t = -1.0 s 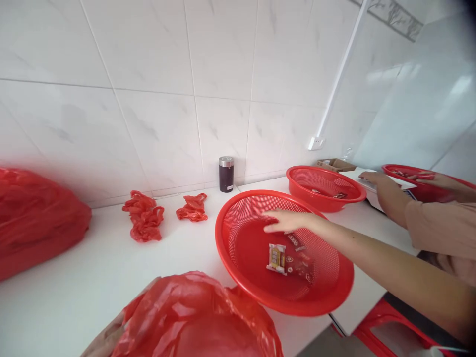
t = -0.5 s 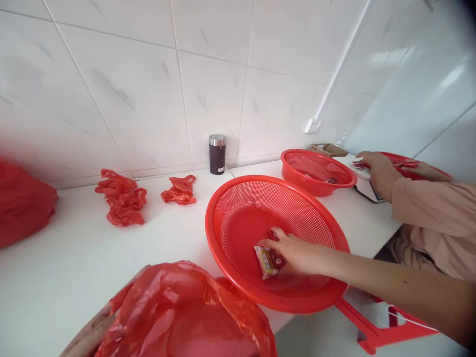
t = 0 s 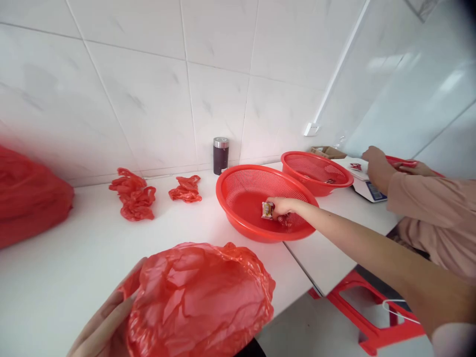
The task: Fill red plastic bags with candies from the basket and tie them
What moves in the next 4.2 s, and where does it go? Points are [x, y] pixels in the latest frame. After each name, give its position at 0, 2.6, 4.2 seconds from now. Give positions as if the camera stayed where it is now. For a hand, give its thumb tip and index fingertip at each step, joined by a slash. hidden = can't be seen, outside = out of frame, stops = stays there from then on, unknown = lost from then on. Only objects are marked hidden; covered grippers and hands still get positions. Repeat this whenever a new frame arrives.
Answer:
red plastic bag: [199, 297] [180, 291] [153, 245]
handful of wrapped candies: [275, 212] [183, 280] hidden
left hand: [142, 298]/[140, 270] [104, 303]/[111, 299] unknown
right hand: [269, 218]/[268, 212] [195, 277]/[175, 271] [212, 179]/[207, 171]

